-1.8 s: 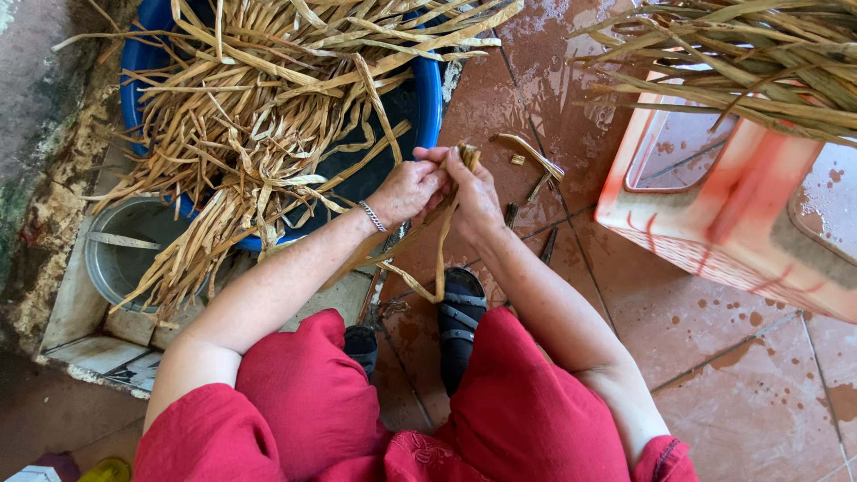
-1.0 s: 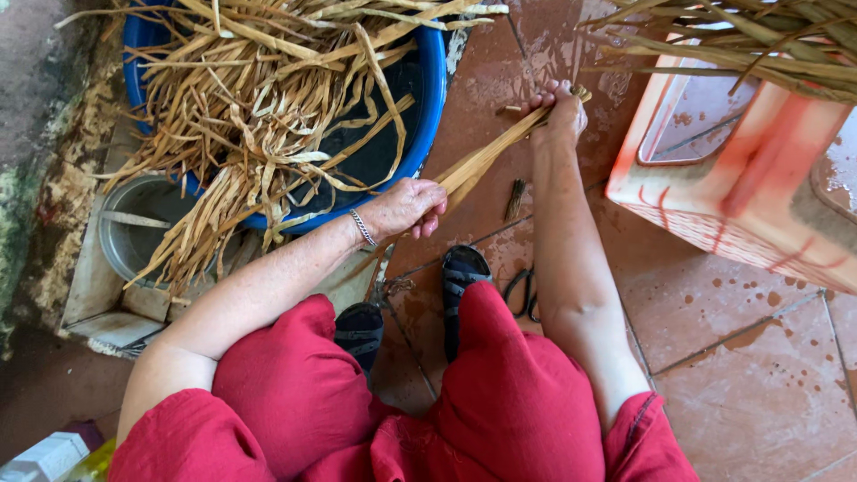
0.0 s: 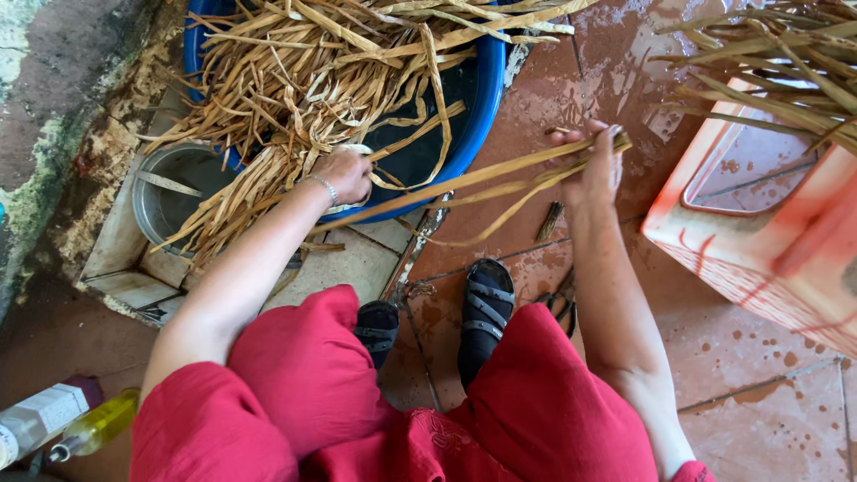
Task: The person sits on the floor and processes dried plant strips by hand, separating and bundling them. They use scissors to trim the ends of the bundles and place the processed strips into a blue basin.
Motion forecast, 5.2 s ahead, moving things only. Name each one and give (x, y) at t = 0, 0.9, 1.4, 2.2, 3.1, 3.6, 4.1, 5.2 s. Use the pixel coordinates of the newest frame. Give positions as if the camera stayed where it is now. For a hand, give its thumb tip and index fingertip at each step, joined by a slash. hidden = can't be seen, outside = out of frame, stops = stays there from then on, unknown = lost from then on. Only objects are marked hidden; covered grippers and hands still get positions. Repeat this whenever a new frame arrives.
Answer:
bundle of dried plant strips: (516, 171) (495, 193) (509, 186) (547, 169) (544, 194) (570, 205) (517, 199) (537, 164)
single dried plant strip: (437, 87) (445, 108) (501, 144) hidden hidden hidden hidden hidden
single dried plant strip: hidden hidden (430, 129) (430, 129) (430, 129) (441, 120) (488, 123) hidden
left hand: (363, 180)/(365, 178) (415, 136)/(419, 117) (494, 164)/(495, 167) (509, 187)/(503, 200) (388, 229)/(379, 241) (448, 148)/(442, 142) (457, 175)/(470, 172) (507, 181)/(498, 178)
right hand: (615, 130)/(594, 129) (515, 133)/(498, 128) (514, 131)/(506, 131) (604, 117)/(599, 116) (699, 148)/(691, 153) (666, 130)/(656, 134) (536, 141)/(520, 139) (590, 120)/(586, 115)

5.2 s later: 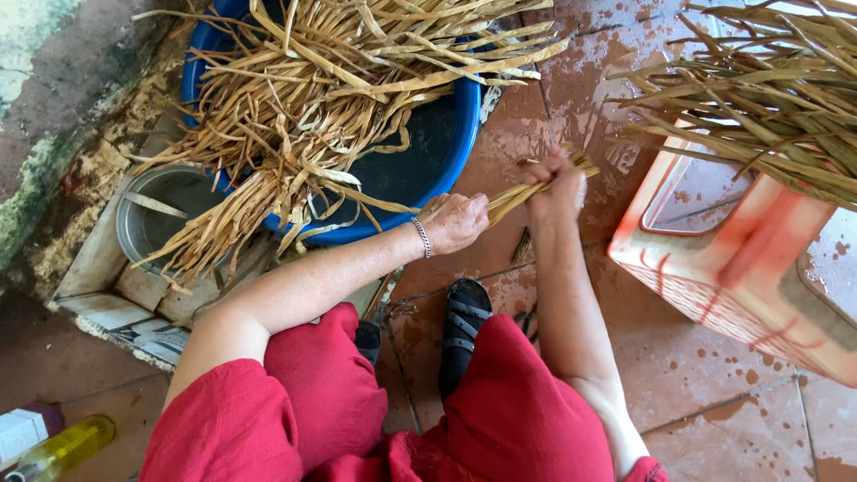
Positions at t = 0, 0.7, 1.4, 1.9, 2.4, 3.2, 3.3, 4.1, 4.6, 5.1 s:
bundle of dried plant strips: (513, 197) (528, 216) (557, 227) (566, 214) (598, 218) (612, 220) (623, 222) (569, 244) (552, 241) (528, 241)
tangled heap of dried plant strips: (274, 154) (274, 154) (269, 151) (246, 118) (268, 65) (281, 171) (278, 178) (287, 166) (264, 161) (264, 161)
left hand: (485, 212)/(477, 209) (366, 246)/(358, 247) (301, 209)/(276, 155) (274, 140)/(266, 69) (184, 33)/(171, 16) (315, 196)/(311, 148) (351, 210)/(339, 181) (367, 178)/(364, 147) (367, 175)/(364, 170) (401, 179)/(396, 183)
right hand: (560, 159)/(556, 154) (649, 172)/(648, 170) (650, 174)/(635, 176) (667, 167)/(651, 167) (750, 191)/(731, 197) (764, 147)/(736, 169) (785, 155)/(771, 179) (629, 165)/(626, 165) (630, 172)/(613, 178) (561, 178)/(549, 183)

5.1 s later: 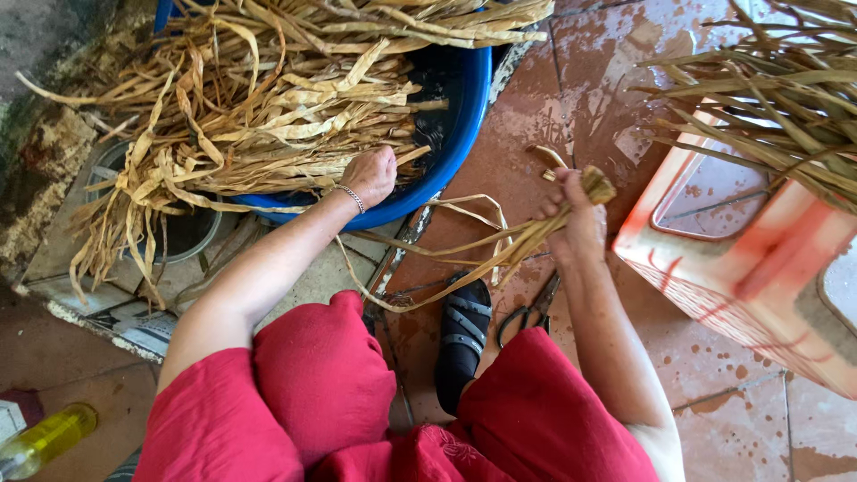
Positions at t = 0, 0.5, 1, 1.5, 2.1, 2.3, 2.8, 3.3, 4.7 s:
bundle of dried plant strips: (533, 236) (510, 198) (539, 189) (553, 189) (552, 217) (516, 166) (456, 170) (408, 173) (441, 102)
left hand: (395, 159)/(390, 162) (523, 161)/(519, 163) (475, 193)/(469, 195) (364, 210)/(384, 167) (564, 225)/(574, 199) (521, 191)/(522, 168) unknown
right hand: (573, 171)/(559, 175) (554, 144)/(537, 136) (622, 139)/(609, 140) (664, 140)/(643, 151) (593, 182)/(571, 147) (657, 267)/(653, 217) (737, 463)/(736, 429) (736, 481)/(740, 445) (715, 399)/(720, 330)

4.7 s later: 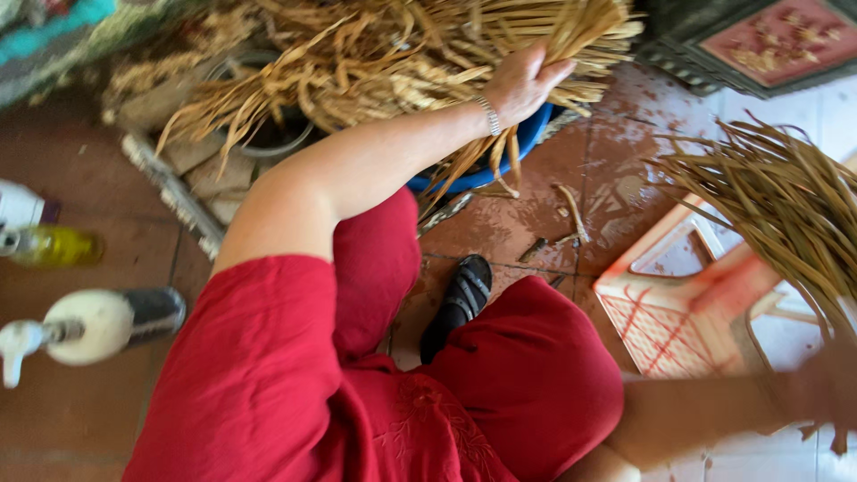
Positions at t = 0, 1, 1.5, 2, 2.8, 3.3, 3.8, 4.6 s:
bundle of dried plant strips: (549, 67) (655, 150) (711, 162) (545, 167) (412, 172) (569, 111) (670, 122) (854, 297)
left hand: (572, 63)/(563, 69) (573, 178)/(569, 176) (557, 142)/(545, 125) (447, 100)/(418, 78) (389, 133)/(387, 138) (484, 143)/(498, 92) (505, 136)/(501, 134) (804, 191)/outside
right hand: (702, 248)/(711, 213) (834, 86)/(793, 120) unknown

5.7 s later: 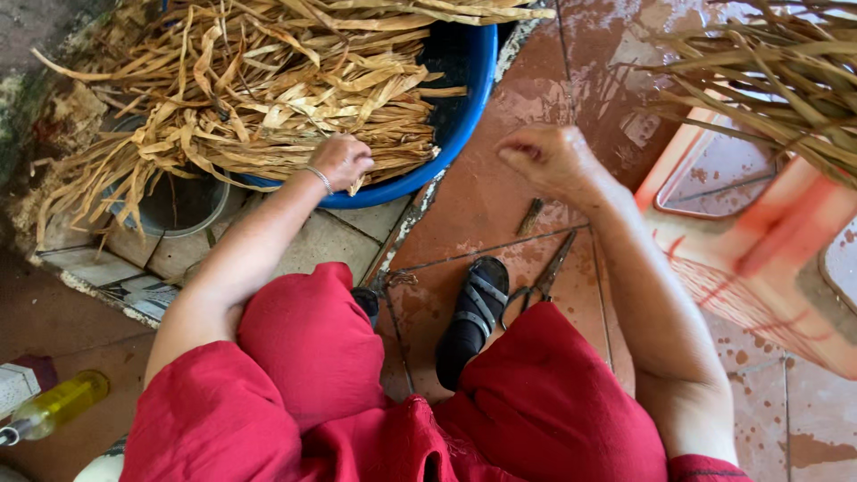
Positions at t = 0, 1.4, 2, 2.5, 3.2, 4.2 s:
black-handled scissors: (542, 284) (542, 284) (542, 284) (555, 296) (567, 305) (561, 258)
single dried plant strip: (356, 181) (485, 138) (554, 189) (533, 197) (531, 200) (498, 226)
left hand: (368, 164)/(366, 160) (473, 147)/(463, 158) (544, 204)/(538, 191) (528, 204)/(524, 207) (526, 204)/(517, 208) (504, 226)/(512, 214)
right hand: (507, 157)/(507, 147) (575, 150)/(574, 170) (535, 272)/(554, 271) (531, 311)/(554, 299) (564, 311)/(548, 291) (540, 278)/(567, 263)

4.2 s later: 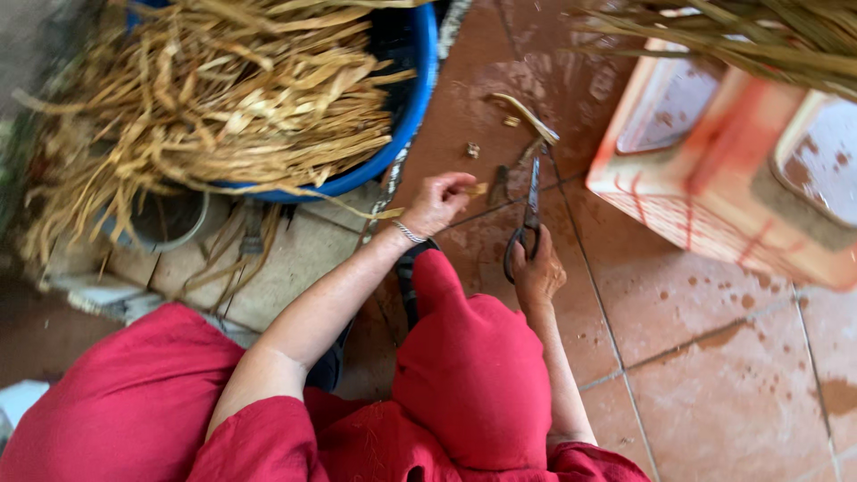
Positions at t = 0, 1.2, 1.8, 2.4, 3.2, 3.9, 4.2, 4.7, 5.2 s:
tangled heap of dried plant strips: (234, 120) (234, 120) (234, 120) (234, 120) (234, 120) (277, 121) (267, 116) (289, 113) (289, 113)
black-handled scissors: (530, 218) (488, 198) stops
single dried plant strip: (462, 194) (452, 66) (431, 58) (392, 104) (407, 127) (409, 123) (435, 109) (441, 139) (393, 173)
left hand: (468, 193)/(474, 181) (434, 101)/(437, 104) (345, 179)/(348, 203) (288, 211)/(285, 210) (343, 85)/(343, 84) (220, 192)/(182, 138) (206, 179)/(177, 139) (271, 119)/(270, 124) (303, 132)/(302, 132)
right hand: (517, 244)/(541, 224) outside outside outside (398, 37)/(397, 39) (419, 13)/(423, 17) outside/(468, 1) (418, 55)/(421, 52) (370, 81)/(366, 97)

